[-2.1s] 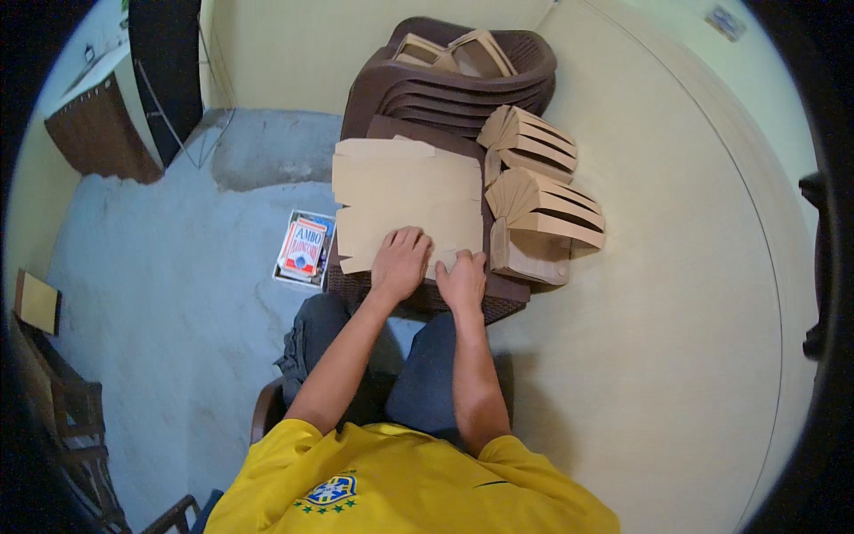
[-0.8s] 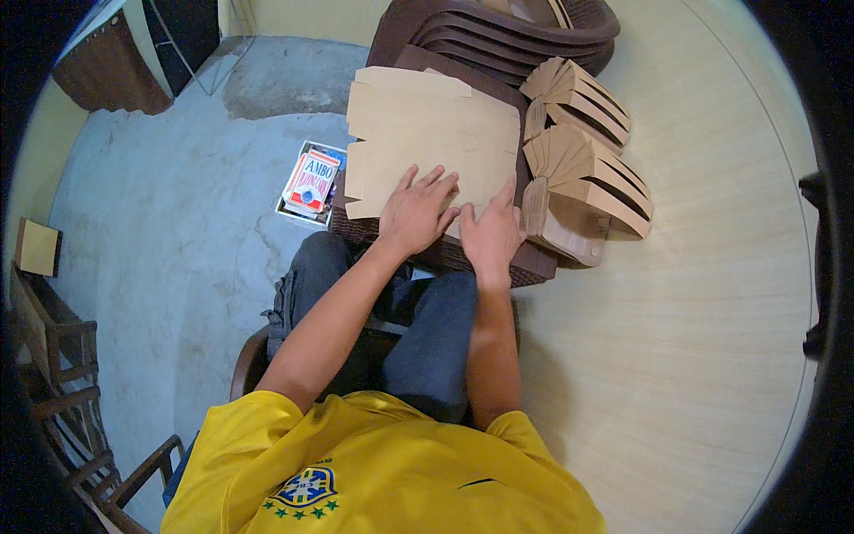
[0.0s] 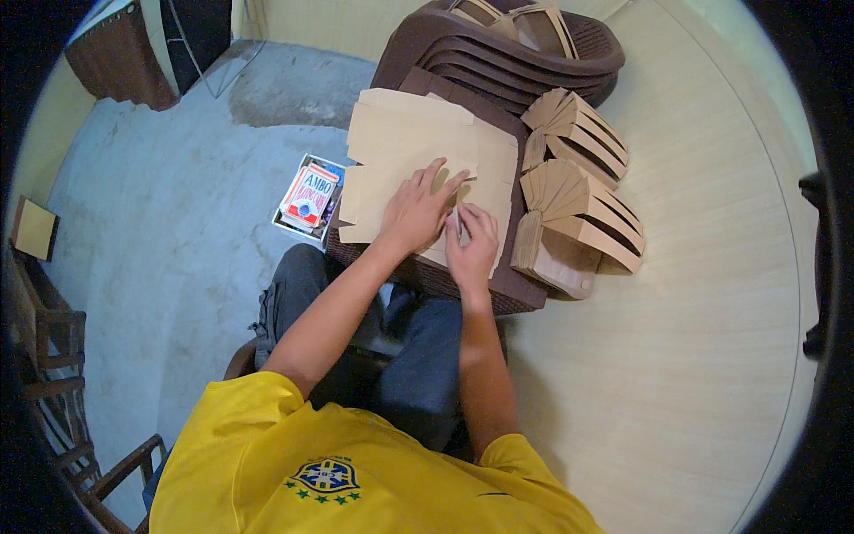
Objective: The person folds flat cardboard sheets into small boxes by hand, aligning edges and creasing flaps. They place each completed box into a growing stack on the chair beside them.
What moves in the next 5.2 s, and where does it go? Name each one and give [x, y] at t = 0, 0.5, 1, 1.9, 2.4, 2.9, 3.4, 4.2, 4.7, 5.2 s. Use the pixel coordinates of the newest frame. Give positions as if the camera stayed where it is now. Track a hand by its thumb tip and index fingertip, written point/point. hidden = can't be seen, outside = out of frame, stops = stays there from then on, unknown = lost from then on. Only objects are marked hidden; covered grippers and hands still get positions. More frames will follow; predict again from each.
brown cardboard box blank: [411, 174] [412, 173] [406, 176] [392, 194] [401, 193] [397, 191] [391, 197] [388, 198] [383, 200] [395, 219]
left hand: [449, 209]/[455, 173] [449, 216]/[449, 192] [449, 210]/[444, 194] [443, 214]/[445, 192] [445, 227]/[442, 192] [442, 221]/[443, 192] [451, 200]/[445, 164] [443, 181]/[421, 143] [441, 202]/[437, 172] [444, 184]/[432, 179]
right hand: [450, 220]/[464, 205] [441, 253]/[483, 216] [485, 183]/[499, 174] [452, 211]/[469, 195] [451, 206]/[473, 191] [443, 193]/[478, 173] [479, 172]/[499, 186] [436, 211]/[455, 188] [443, 195]/[456, 178] [472, 180]/[494, 170]

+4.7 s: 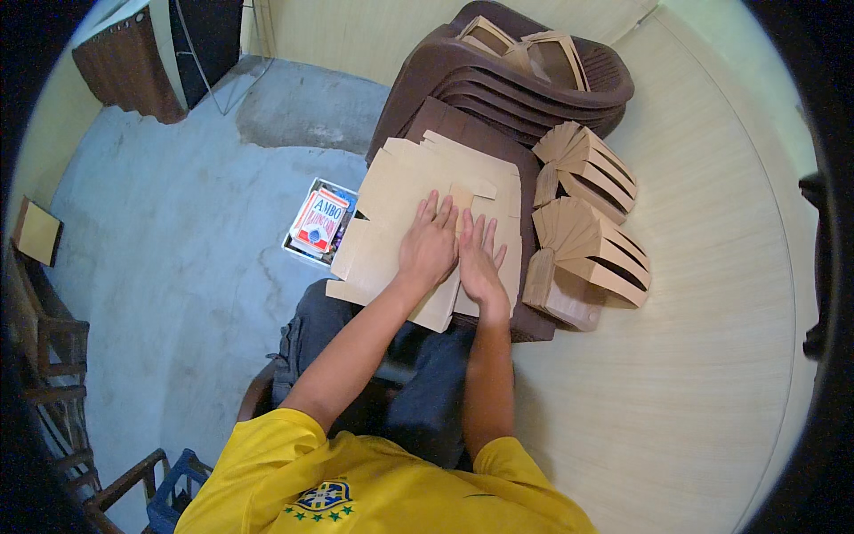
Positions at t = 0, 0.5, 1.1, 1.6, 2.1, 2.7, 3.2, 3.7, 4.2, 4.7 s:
brown cardboard box blank: [399, 234] [411, 253] [413, 252] [411, 253] [364, 200] [388, 203] [421, 195] [440, 202] [433, 200] [436, 194]
left hand: [455, 237]/[452, 206] [459, 219]/[447, 213] [462, 218]/[457, 186] [462, 219]/[457, 186] [448, 218]/[443, 200] [462, 246]/[450, 222] [447, 248]/[453, 225] [453, 259]/[461, 235] [453, 253]/[461, 220] [461, 261]/[453, 197]
right hand: [458, 231]/[469, 212] [485, 214]/[506, 203] [473, 190]/[478, 180] [470, 185]/[485, 178] [504, 228]/[501, 221] [475, 239]/[487, 224] [443, 281]/[462, 254] [436, 278]/[485, 248] [460, 248]/[504, 230] [471, 220]/[468, 223]

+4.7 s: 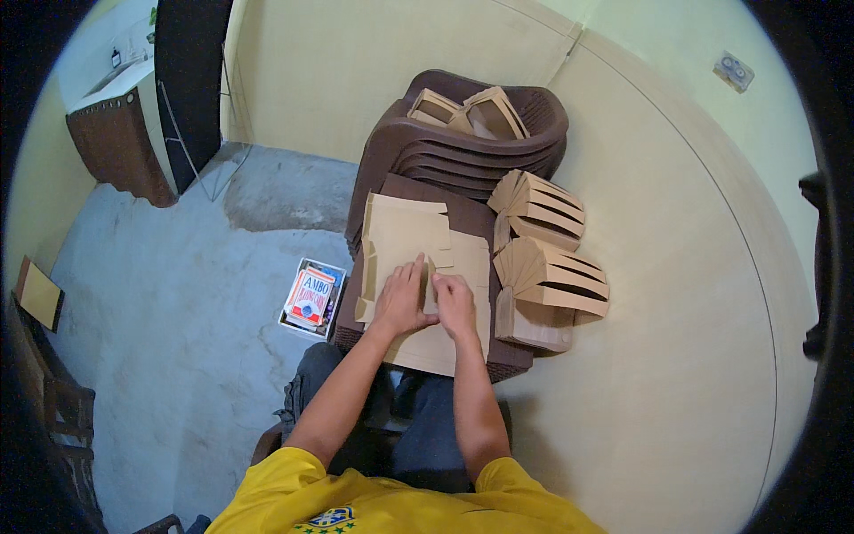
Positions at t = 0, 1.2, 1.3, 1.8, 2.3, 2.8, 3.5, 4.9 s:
brown cardboard box blank: [404, 258] [404, 261] [403, 262] [405, 263] [403, 262] [403, 261] [401, 291] [397, 294]
left hand: [436, 313]/[420, 258] [422, 296]/[420, 282] [426, 290]/[421, 277] [430, 287]/[420, 251] [426, 287]/[420, 260] [426, 290]/[421, 262] [425, 298]/[420, 268] [431, 303]/[423, 271]
right hand: [438, 275]/[437, 279] [423, 266]/[452, 253] [443, 264]/[480, 251] [451, 253]/[461, 248] [424, 278]/[444, 258] [421, 278]/[441, 266] [438, 265]/[451, 256] [429, 243]/[435, 232]

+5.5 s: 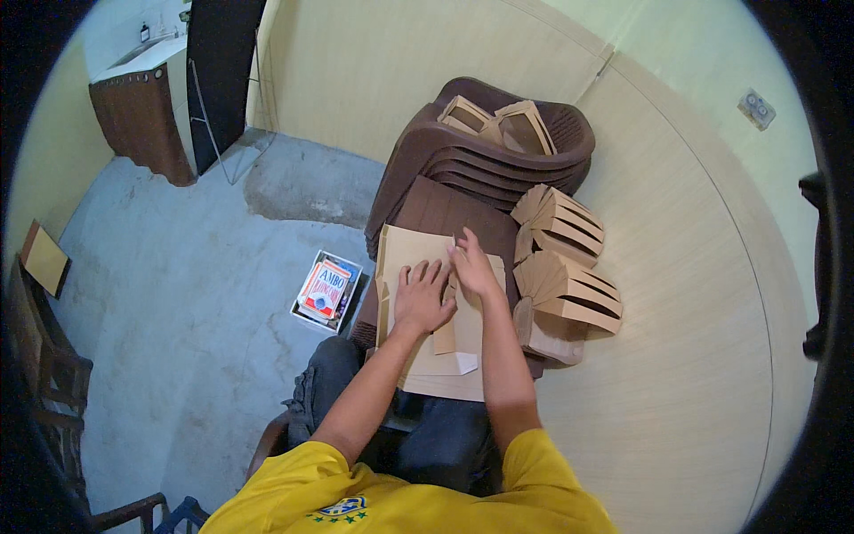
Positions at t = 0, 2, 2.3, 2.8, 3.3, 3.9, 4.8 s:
brown cardboard box blank: [416, 291] [444, 280] [443, 276] [425, 278] [406, 283] [394, 305] [377, 307]
left hand: [452, 294]/[442, 262] [434, 349]/[431, 349] [437, 345]/[438, 347] [438, 349]/[438, 349] [439, 349]/[438, 344] [433, 362]/[426, 332] [440, 347]/[438, 341]
right hand: [450, 247]/[465, 229] [447, 354]/[459, 331] [448, 346]/[455, 334] [445, 351]/[447, 344] [446, 351]/[444, 341] [473, 319]/[484, 306] [447, 336]/[449, 331]

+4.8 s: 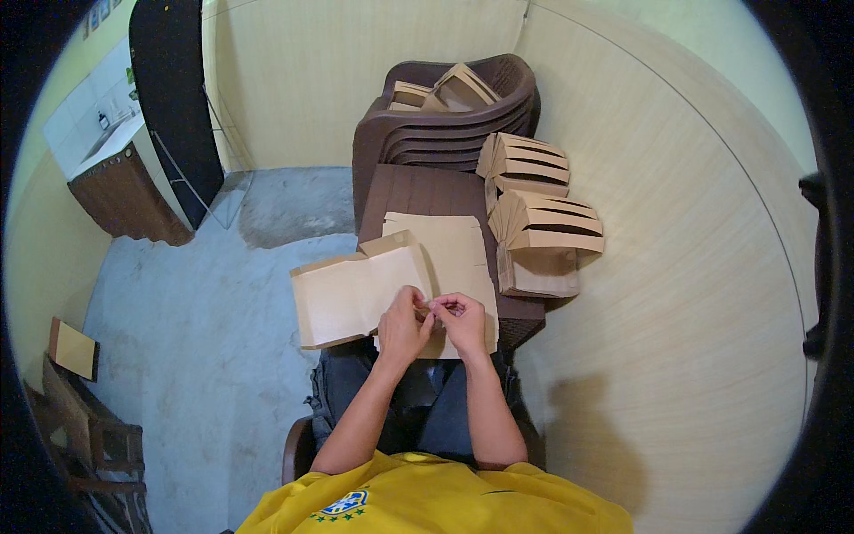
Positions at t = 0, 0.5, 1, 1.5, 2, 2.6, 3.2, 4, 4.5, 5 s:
brown cardboard box blank: [363, 291] [351, 290] [356, 293] [364, 295] [363, 310] [388, 354] [432, 295] [434, 282] [413, 284] [410, 285]
left hand: [430, 312]/[427, 307] [418, 296]/[417, 292] [416, 299]/[414, 295] [417, 303]/[416, 298] [412, 306]/[414, 300] [424, 311]/[425, 294] [398, 335]/[398, 340] [474, 296]/[465, 297] [451, 301]/[454, 297] [451, 299]/[452, 294]
right hand: [437, 301]/[439, 296] [431, 308]/[435, 300] [431, 301]/[446, 294] [432, 299]/[444, 292] [428, 303]/[440, 298] [424, 299]/[437, 283] [468, 304]/[482, 278] [478, 309]/[483, 302] [465, 305]/[473, 293] [466, 305]/[474, 293]

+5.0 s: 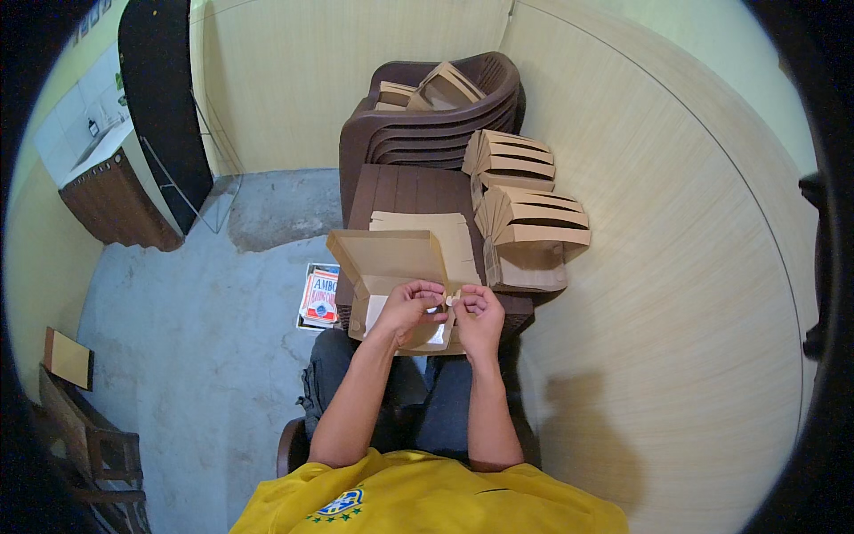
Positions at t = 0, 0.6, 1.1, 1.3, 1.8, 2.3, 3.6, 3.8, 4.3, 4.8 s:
brown cardboard box blank: [398, 283] [398, 287] [399, 285] [397, 285] [412, 292] [433, 287] [469, 298] [466, 303] [465, 321] [488, 355]
left hand: [439, 295]/[440, 290] [437, 298]/[440, 296] [434, 301]/[438, 295] [436, 304]/[437, 299] [367, 293]/[352, 275] [384, 311]/[378, 295] [410, 312]/[406, 301] [412, 313]/[405, 301] [409, 326]/[400, 313] [412, 357]/[402, 340]
right hand: [454, 301]/[462, 289] [452, 301]/[461, 293] [444, 306]/[451, 297] [437, 304]/[443, 299] [450, 301]/[458, 299] [399, 300]/[411, 302] [427, 309]/[429, 302] [424, 315]/[427, 309] [422, 329]/[426, 317] [450, 357]/[457, 336]

